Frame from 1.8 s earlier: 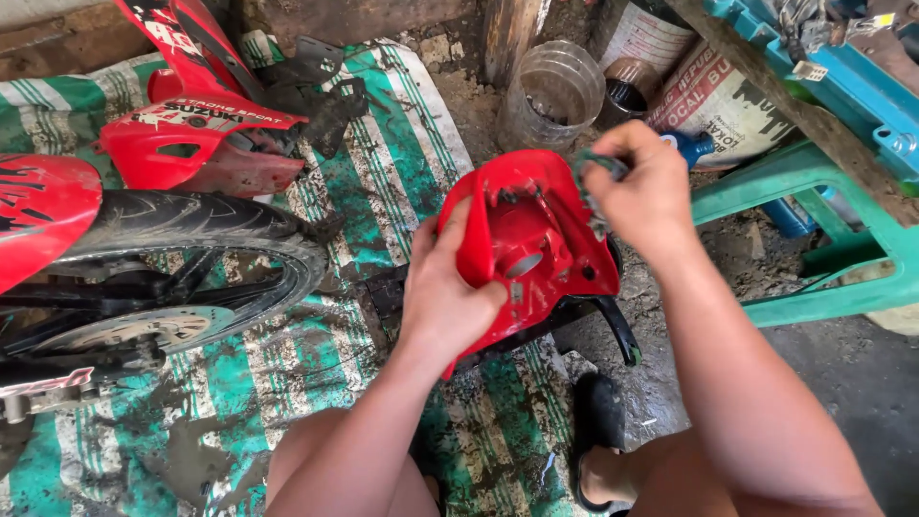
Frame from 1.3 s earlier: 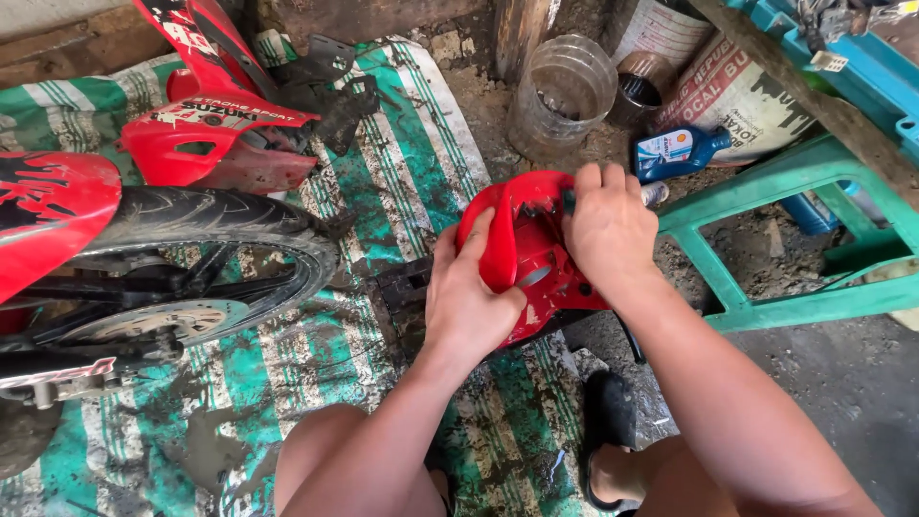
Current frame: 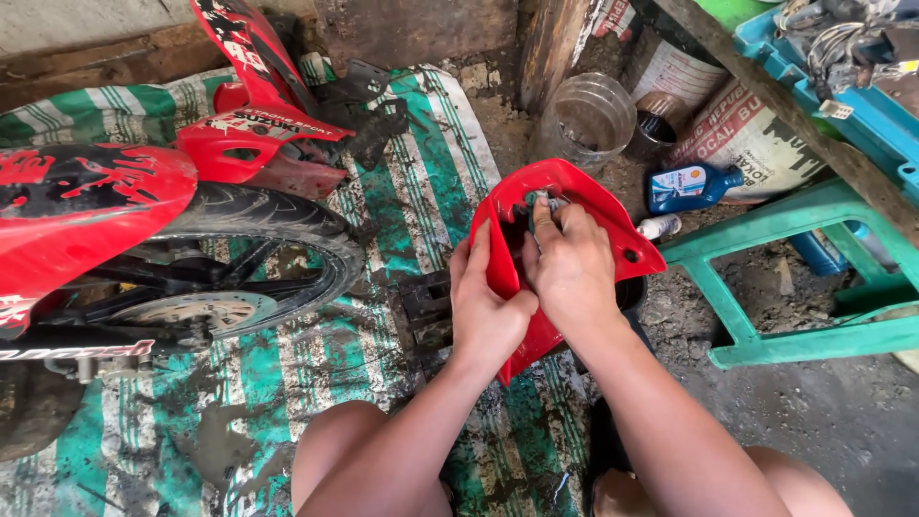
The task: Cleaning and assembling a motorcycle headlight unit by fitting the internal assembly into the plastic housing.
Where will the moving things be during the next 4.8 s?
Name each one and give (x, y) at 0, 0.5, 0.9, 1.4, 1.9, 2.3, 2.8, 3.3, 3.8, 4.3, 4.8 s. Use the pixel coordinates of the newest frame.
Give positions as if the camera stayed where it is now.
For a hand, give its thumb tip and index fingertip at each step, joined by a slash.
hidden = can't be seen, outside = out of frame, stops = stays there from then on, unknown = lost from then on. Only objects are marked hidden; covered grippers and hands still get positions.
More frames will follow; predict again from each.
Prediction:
red motorcycle headlight housing: (538, 258) (547, 247) (546, 253) (538, 248) (544, 258) (534, 254) (540, 256) (533, 255) (532, 255) (561, 265) (549, 253)
green and grey rag: (540, 205) (562, 210) (534, 219) (534, 200) (527, 201) (529, 212) (587, 203) (569, 185) (575, 199) (746, 259) (710, 313)
left hand: (530, 302)/(489, 219) (518, 295)/(471, 210) (523, 301)/(475, 216) (525, 295)/(482, 208) (521, 301)/(477, 216) (507, 298)/(473, 208) (512, 312)/(487, 217) (512, 311)/(483, 215) (490, 293)/(445, 212) (451, 285)/(462, 239) (451, 299)/(448, 226)
right hand: (528, 233)/(534, 199) (575, 223)/(584, 211) (524, 221)/(526, 213) (549, 205)/(530, 189) (531, 207)/(521, 194) (543, 237)/(529, 224) (592, 210)/(579, 186) (559, 177)/(567, 168) (585, 202)/(593, 197) (799, 218)/(773, 201) (714, 283)/(691, 276)

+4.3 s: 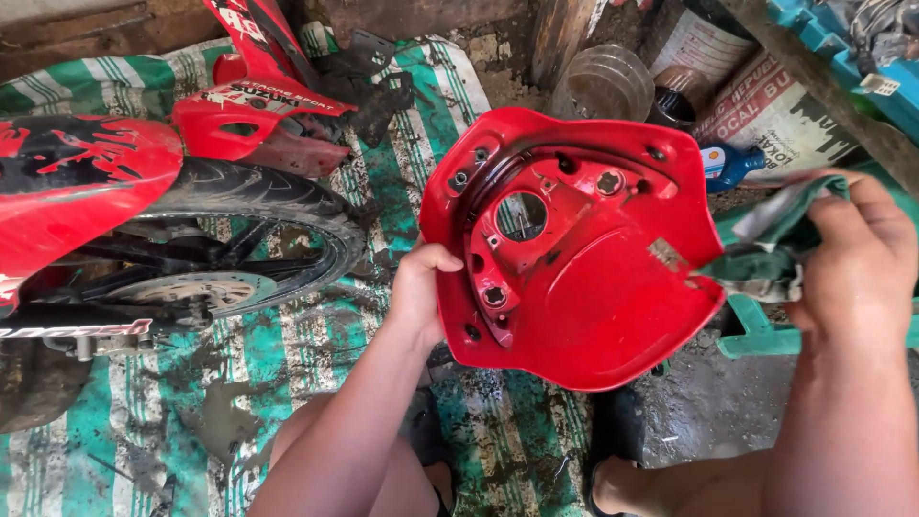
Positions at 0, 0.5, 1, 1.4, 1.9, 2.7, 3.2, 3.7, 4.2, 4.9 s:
red motorcycle headlight housing: (567, 247) (555, 234) (548, 252) (549, 276) (535, 282) (459, 242) (458, 253) (428, 241) (469, 256) (491, 270)
green and grey rag: (768, 244) (725, 301) (725, 311) (669, 172) (513, 239) (448, 206) (448, 215) (416, 205) (463, 218) (520, 222)
screwdriver with black and orange handle: hidden hidden hidden hidden hidden (541, 313) (586, 312) (647, 311) (565, 301) (562, 248)
left hand: (451, 267)/(464, 218) (450, 281)/(450, 205) (449, 275)/(452, 205) (465, 273)/(476, 207) (494, 286)/(471, 209) (400, 257)/(390, 176) (413, 260)/(395, 184) (376, 250)/(364, 181) (423, 263)/(400, 187) (478, 275)/(452, 197)
right hand: (830, 200)/(802, 181) (730, 269)/(706, 261) (743, 273)/(723, 257) (688, 166)/(683, 149) (544, 270)/(521, 237) (672, 310)/(667, 308) (527, 330)/(537, 302) (685, 350)/(669, 306) (605, 334)/(593, 292) (584, 279)/(571, 248)

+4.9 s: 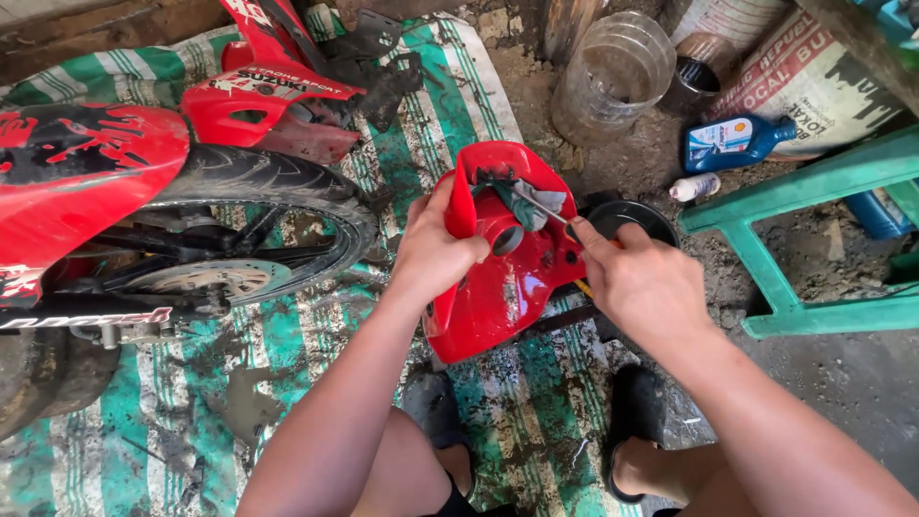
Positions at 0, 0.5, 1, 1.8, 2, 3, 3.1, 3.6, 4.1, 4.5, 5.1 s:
red motorcycle headlight housing: (500, 251) (499, 254) (502, 269) (540, 268) (557, 260) (532, 259) (531, 265) (499, 240) (521, 260) (527, 269) (534, 273)
green and grey rag: (528, 201) (531, 207) (522, 214) (560, 210) (574, 204) (551, 207) (551, 212) (577, 230) (563, 215) stops
screwdriver with black and orange handle: (572, 227) (598, 244) (576, 239) (574, 254) (566, 262) (621, 242) (619, 251) (650, 275) (597, 240) (598, 246) (619, 259)
left hand: (485, 257)/(459, 177) (475, 245)/(457, 175) (482, 249)/(470, 190) (509, 255)/(502, 190) (511, 254)/(502, 186) (511, 252)/(503, 184) (511, 247)/(500, 183) (437, 217)/(442, 166) (497, 241)/(481, 184) (507, 246)/(486, 193) (517, 260)/(498, 194)
right hand: (596, 259)/(582, 227) (622, 276)/(615, 242) (600, 264)/(588, 240) (585, 292)/(574, 263) (582, 305)/(567, 276) (643, 263)/(638, 239) (642, 275)/(634, 252) (681, 299)/(680, 271) (616, 263)/(608, 246) (621, 264)/(611, 253) (642, 282)/(635, 264)

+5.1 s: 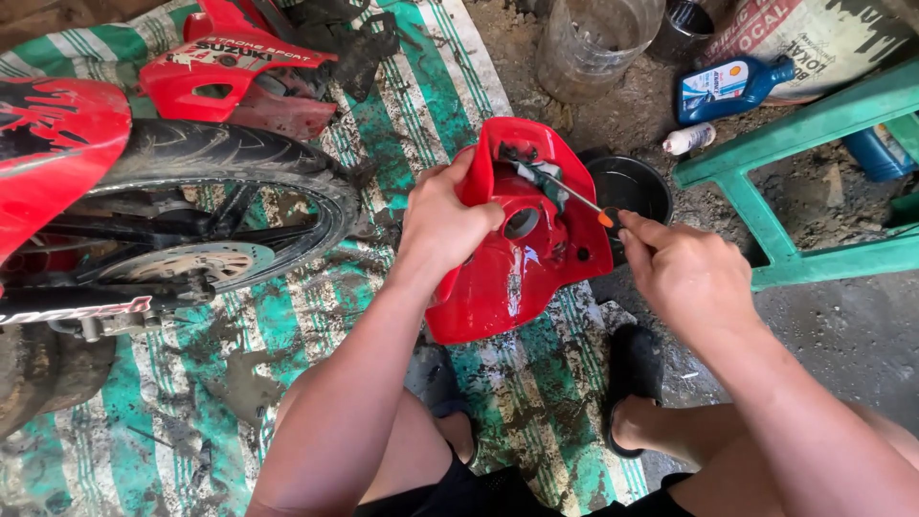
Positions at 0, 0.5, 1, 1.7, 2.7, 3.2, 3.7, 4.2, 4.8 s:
red motorcycle headlight housing: (517, 237) (516, 237) (498, 239) (474, 264) (476, 221) (462, 192) (448, 142) (467, 119) (514, 192)
green and grey rag: (543, 180) (553, 196) (531, 197) (501, 219) (526, 197) (495, 148) (465, 58) (490, 46) (549, 153)
screwdriver with black and orange handle: (605, 217) (617, 231) (586, 225) (538, 247) (581, 230) (568, 205) (564, 289) (511, 284) (509, 275)
left hand: (497, 224)/(476, 155) (493, 228)/(482, 154) (486, 226)/(466, 159) (462, 236)/(454, 191) (434, 215)/(419, 153) (416, 195)/(398, 127) (355, 168)/(350, 107) (422, 183)/(366, 93) (495, 230)/(463, 133)
right hand: (630, 239)/(622, 222) (653, 245)/(645, 230) (612, 246)/(601, 226) (556, 267)/(546, 248) (607, 247)/(600, 221) (596, 234)/(587, 199) (596, 297)/(588, 285) (534, 333)/(529, 321) (567, 177)/(574, 170)

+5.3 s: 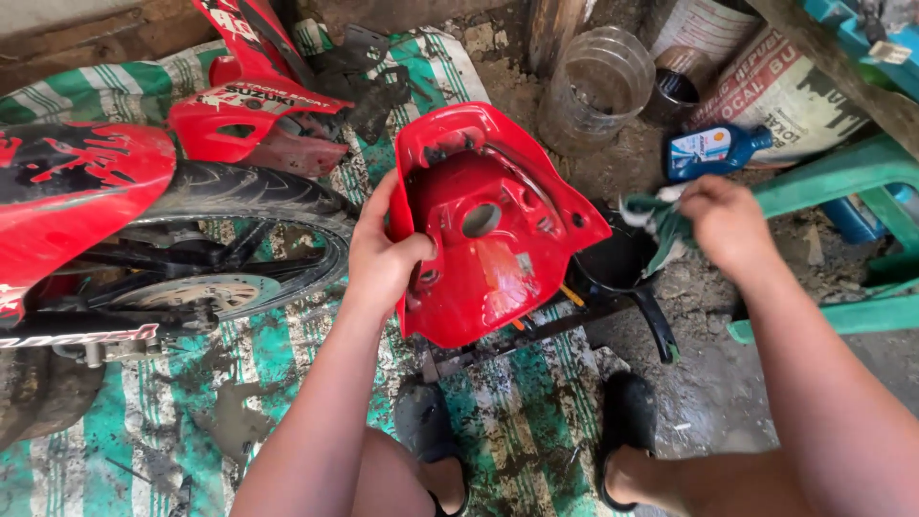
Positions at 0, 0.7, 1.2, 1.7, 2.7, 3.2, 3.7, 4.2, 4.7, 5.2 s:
red motorcycle headlight housing: (488, 227) (483, 228) (465, 230) (519, 214) (522, 66) (543, 66) (527, 145) (539, 107) (551, 65) (586, 99)
green and grey rag: (656, 225) (594, 272) (602, 211) (616, 113) (606, 239) (602, 282) (565, 24) (640, 186) (624, 257) (624, 257)
left hand: (422, 252)/(406, 173) (421, 213)/(397, 166) (421, 199)/(399, 167) (470, 179)/(462, 165) (524, 103)/(491, 40) (541, 115)/(510, 56) (503, 147)/(468, 123) (498, 148)/(464, 108) (526, 139)/(509, 57) (565, 169)/(607, 95)
right hand: (691, 208)/(678, 208) (575, 263)/(584, 258) (591, 270)/(601, 256) (617, 117)/(587, 102) (600, 283)/(604, 263) (609, 273)/(589, 270) (563, 38)/(566, 37) (642, 199)/(625, 189) (657, 347)/(637, 320) (705, 226)/(664, 227)

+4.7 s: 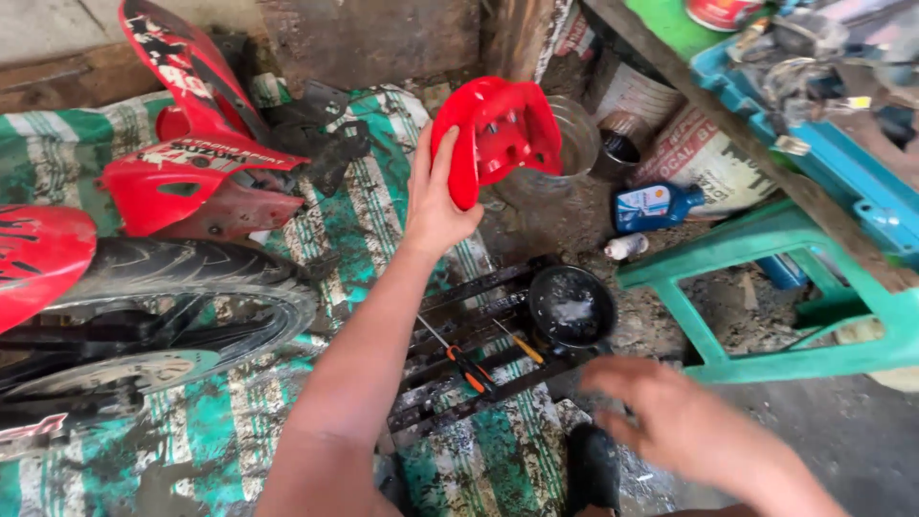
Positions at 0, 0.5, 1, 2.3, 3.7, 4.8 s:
red motorcycle headlight housing: (495, 136) (530, 175) (559, 240) (575, 172) (559, 184) (513, 212)
left hand: (475, 203)/(455, 130) (513, 235)/(548, 176) (584, 347)/(623, 358) (559, 302)/(498, 234) (488, 244)/(487, 240) (481, 236)/(420, 208)
right hand: (606, 421)/(586, 392) (643, 296)/(607, 290) (652, 266)/(603, 267) (630, 290)/(617, 250) (621, 290)/(606, 260) (600, 285)/(560, 281)

